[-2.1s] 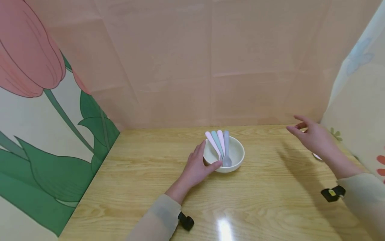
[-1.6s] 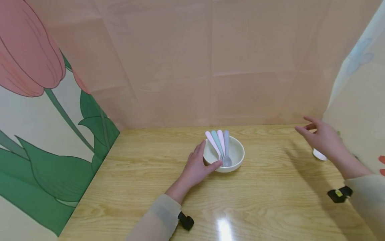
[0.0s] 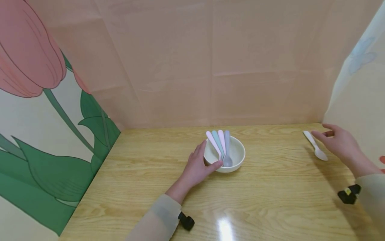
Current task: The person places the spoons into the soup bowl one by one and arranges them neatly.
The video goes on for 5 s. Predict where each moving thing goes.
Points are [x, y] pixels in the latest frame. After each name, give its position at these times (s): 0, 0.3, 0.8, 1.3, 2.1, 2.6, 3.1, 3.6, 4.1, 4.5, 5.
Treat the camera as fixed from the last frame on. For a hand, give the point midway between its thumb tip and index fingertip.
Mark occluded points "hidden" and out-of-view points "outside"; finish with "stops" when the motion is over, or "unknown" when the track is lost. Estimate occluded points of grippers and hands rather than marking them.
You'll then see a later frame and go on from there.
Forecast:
white plastic spoon: [316, 146] [316, 146] [316, 146] [316, 146] [316, 146] [315, 146] [317, 146] [316, 147] [313, 144] [304, 141] [293, 140]

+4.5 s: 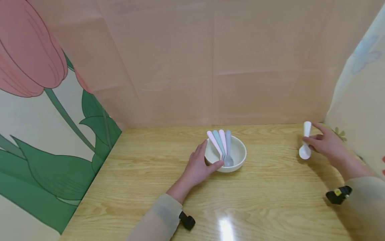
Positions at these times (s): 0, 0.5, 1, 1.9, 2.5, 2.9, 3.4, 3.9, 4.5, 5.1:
white plastic spoon: [306, 141] [295, 140] [284, 137] [265, 133] [255, 131] [247, 134] [239, 139] [235, 143] [234, 146] [233, 146]
right hand: [316, 130] [304, 128] [295, 125] [278, 120] [268, 117] [259, 120] [250, 125] [245, 129] [243, 132] [242, 133]

